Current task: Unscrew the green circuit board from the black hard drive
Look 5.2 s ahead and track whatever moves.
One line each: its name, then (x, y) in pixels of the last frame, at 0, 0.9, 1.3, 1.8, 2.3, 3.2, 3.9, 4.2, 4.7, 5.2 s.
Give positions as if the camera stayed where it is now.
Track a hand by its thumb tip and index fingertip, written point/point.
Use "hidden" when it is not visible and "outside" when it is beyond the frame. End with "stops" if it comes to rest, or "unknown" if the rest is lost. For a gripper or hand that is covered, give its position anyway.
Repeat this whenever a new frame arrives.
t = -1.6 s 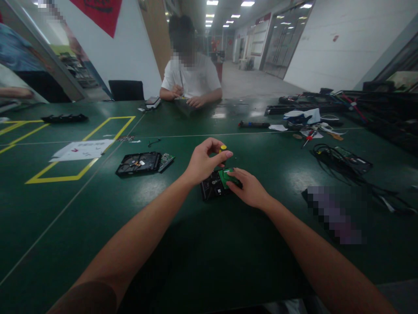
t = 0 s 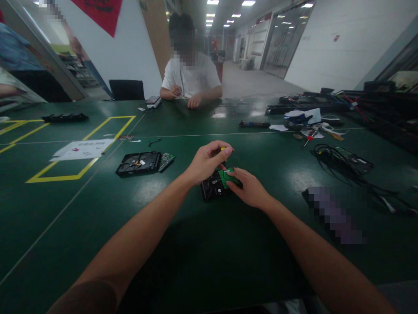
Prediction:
left hand: (232, 150)/(232, 151) (232, 151)/(229, 145) (231, 152)/(229, 148) (226, 146)/(231, 146) (225, 145)/(232, 143) (231, 150)/(228, 149) (232, 152)/(222, 148) (226, 145)/(231, 143) (235, 155)/(223, 150) (226, 144)/(231, 147)

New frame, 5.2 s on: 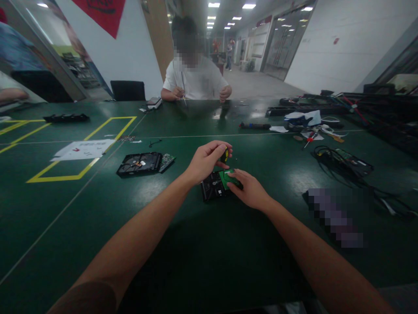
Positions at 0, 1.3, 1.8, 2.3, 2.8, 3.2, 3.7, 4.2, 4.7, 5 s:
left hand: (227, 146)/(231, 148) (234, 155)/(227, 149) (225, 145)/(234, 149) (234, 154)/(225, 152) (225, 147)/(232, 149) (233, 153)/(226, 152) (227, 147)/(231, 145) (227, 146)/(232, 146) (234, 156)/(224, 151) (232, 154)/(231, 150)

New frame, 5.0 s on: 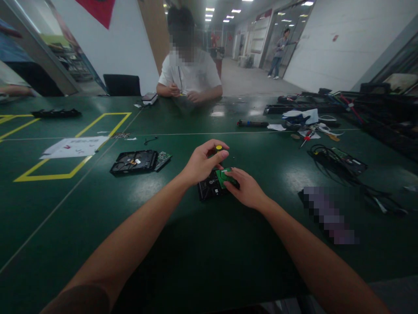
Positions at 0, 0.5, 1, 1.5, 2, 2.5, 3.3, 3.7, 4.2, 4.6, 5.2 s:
left hand: (229, 153)/(227, 149) (227, 147)/(226, 150) (228, 151)/(228, 147) (226, 148)/(226, 148) (223, 146)/(229, 144) (225, 148)/(228, 145) (221, 144)/(227, 144) (228, 151)/(220, 148) (226, 150)/(221, 147) (222, 145)/(228, 144) (225, 149)/(224, 143)

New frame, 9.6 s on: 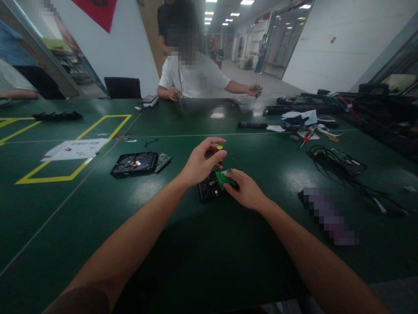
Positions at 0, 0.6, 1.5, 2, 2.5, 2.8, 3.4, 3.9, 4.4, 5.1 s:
left hand: (225, 153)/(226, 143) (226, 152)/(226, 148) (225, 151)/(225, 146) (229, 156)/(220, 150) (222, 147)/(228, 148) (226, 150)/(223, 151) (227, 153)/(227, 151) (223, 149)/(227, 143) (227, 153)/(223, 149) (228, 153)/(220, 151)

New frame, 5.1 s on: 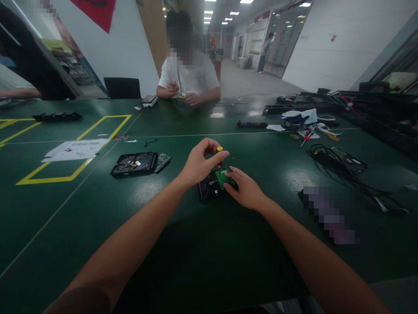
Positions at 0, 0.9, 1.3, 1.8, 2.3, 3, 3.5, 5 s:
left hand: (228, 153)/(220, 151) (226, 152)/(224, 151) (226, 151)/(226, 144) (223, 151)/(227, 141) (223, 148)/(228, 144) (225, 151)/(223, 147) (222, 147)/(225, 145) (227, 153)/(216, 150)

